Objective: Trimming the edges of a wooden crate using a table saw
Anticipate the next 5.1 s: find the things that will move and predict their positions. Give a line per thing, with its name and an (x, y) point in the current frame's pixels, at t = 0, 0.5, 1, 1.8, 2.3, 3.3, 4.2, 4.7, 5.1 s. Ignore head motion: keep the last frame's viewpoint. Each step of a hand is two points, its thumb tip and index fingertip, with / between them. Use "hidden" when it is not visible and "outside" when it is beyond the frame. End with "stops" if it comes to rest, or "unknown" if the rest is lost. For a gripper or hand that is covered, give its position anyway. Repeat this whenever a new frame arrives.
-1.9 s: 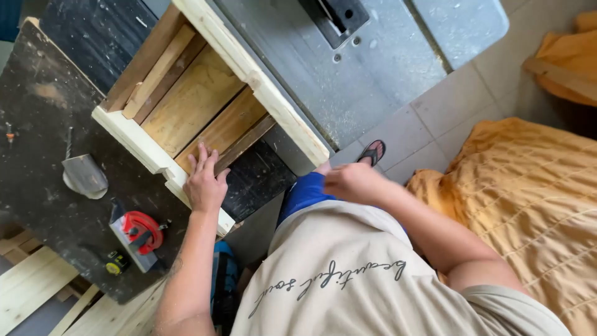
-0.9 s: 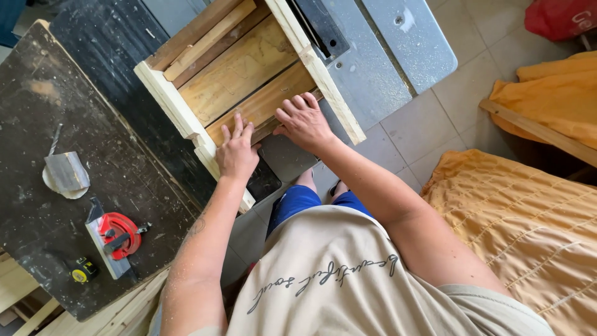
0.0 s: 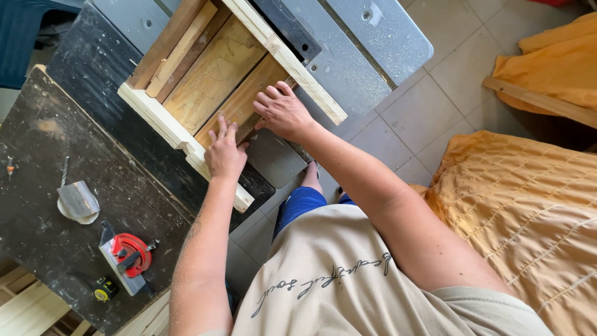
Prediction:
wooden slatted crate: (224, 82) (218, 76) (209, 68) (194, 53) (184, 52) (173, 38) (159, 24) (153, 16) (147, 12)
left hand: (248, 146)/(236, 125) (241, 141)/(230, 121) (234, 133)/(223, 113) (226, 123)/(214, 104) (217, 112)/(208, 93) (208, 100)/(199, 84) (198, 89)/(186, 68) (193, 83)/(181, 64) (187, 77)/(174, 56)
right hand: (254, 133)/(261, 109) (248, 127)/(254, 103) (241, 119)/(246, 96) (231, 107)/(237, 83) (226, 94)/(235, 74) (217, 80)/(225, 60) (206, 67)/(214, 45) (199, 59)/(206, 37) (194, 52)/(200, 30)

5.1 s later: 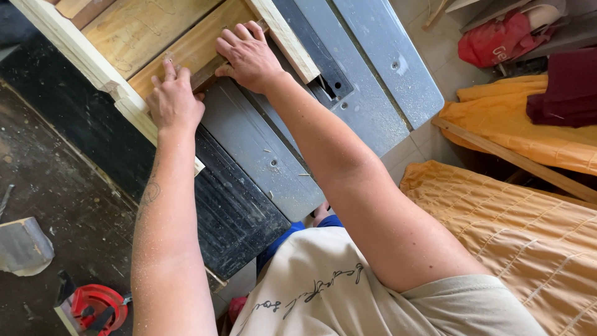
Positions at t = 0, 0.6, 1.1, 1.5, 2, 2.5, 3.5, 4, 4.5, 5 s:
wooden slatted crate: (163, 23) (146, 11) (140, 42) (173, 135) (196, 155) (203, 157) (202, 155) (202, 154) (177, 157) (178, 159)
left hand: (197, 97)/(185, 73) (186, 80)/(173, 56) (174, 111)/(167, 86) (197, 204)/(187, 181) (201, 213)/(191, 193) stops
right hand: (212, 73)/(221, 51) (199, 55)/(209, 32) (191, 89)/(201, 64) (229, 205)/(216, 184) (313, 226)/(315, 188) (310, 222)/(311, 190) (313, 209)/(313, 196) (305, 206)/(304, 182) (527, 316)/outside (393, 235)/(408, 219)

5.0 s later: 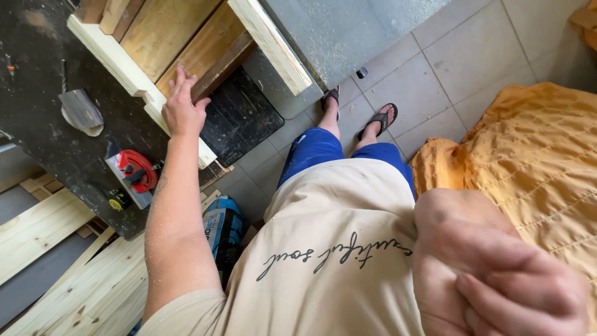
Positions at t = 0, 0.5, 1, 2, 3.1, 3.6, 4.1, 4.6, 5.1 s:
wooden slatted crate: (182, 39) (195, 40) (194, 42) (196, 41) (239, 69) (304, 82) (514, 80) (501, 21) (505, 8)
left hand: (208, 102)/(196, 78) (213, 120)/(204, 96) (212, 122)/(201, 99) (212, 121)/(202, 98) (200, 101)/(163, 90) (276, 148)/(263, 141) (425, 158)/(429, 154) (454, 121)/(453, 120) (477, 108)/(480, 104)
right hand: (359, 123)/(365, 93) (300, 121)/(299, 97) (303, 124)/(304, 117) (302, 121)/(305, 111) (258, 102)/(295, 81) (377, 64)/(386, 41) outside outside outside

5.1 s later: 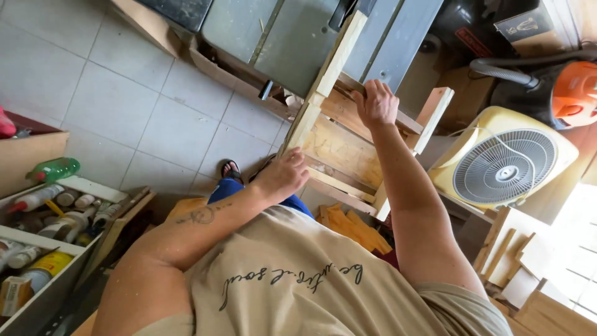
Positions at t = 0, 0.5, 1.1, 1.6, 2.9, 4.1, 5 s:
wooden slatted crate: (347, 149) (351, 146) (354, 148) (355, 144) (357, 138) (358, 135) (357, 132)
left hand: (299, 178)/(303, 177) (329, 186)/(335, 180) (336, 187)/(338, 184) (337, 184)/(339, 182) (340, 181)/(341, 178) (340, 177)/(342, 176) (341, 173)/(342, 171)
right hand: (349, 93)/(367, 95) (351, 87)/(374, 89) (353, 89)/(375, 91) (354, 86)/(377, 89) (356, 79)/(378, 81) (357, 76)/(379, 79) (358, 72)/(380, 75)

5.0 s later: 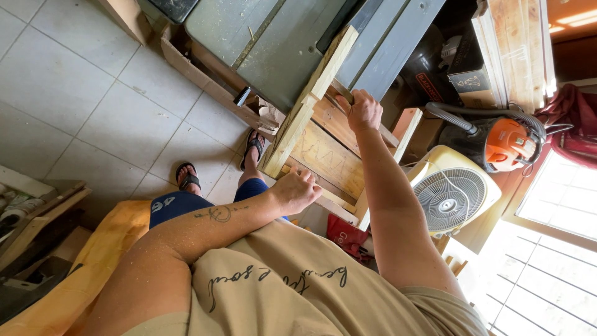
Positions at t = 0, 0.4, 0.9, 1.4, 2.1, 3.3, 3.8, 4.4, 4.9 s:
wooden slatted crate: (328, 153) (330, 146) (334, 140) (337, 137) (335, 140) (337, 134) (334, 154) (327, 170) (180, 208)
left hand: (309, 192)/(310, 190) (309, 185)/(310, 185) (312, 177)/(312, 177) (315, 176)/(314, 176) (309, 176)/(310, 176) (314, 170)/(313, 171) (307, 191)/(308, 192) (239, 227)/(209, 176) (92, 331)/(34, 293)
right hand: (335, 97)/(354, 103) (338, 91)/(358, 99) (343, 83)/(361, 92) (343, 82)/(363, 90) (343, 84)/(362, 91) (348, 77)/(365, 85) (351, 100)/(365, 109) (397, 173)/(391, 152) (267, 165)/(254, 140)

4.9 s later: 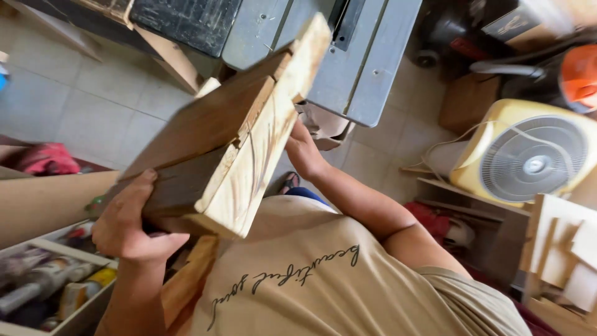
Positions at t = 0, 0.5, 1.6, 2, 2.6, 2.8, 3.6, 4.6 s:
wooden slatted crate: (224, 149) (195, 44) (240, 52) (244, 63) (245, 71) (248, 72) (252, 74) (254, 73)
left hand: (180, 209)/(149, 187) (192, 92)/(201, 84) (186, 99)/(217, 70) (190, 108)/(220, 82) (190, 115)/(221, 90) (192, 116)/(224, 92) stops
right hand: (284, 120)/(273, 108) (271, 97)/(261, 95) (240, 129)/(242, 76) (250, 121)/(242, 89) (248, 128)/(240, 100) (249, 130)/(241, 102) (251, 127)/(244, 103) (253, 123)/(245, 100)

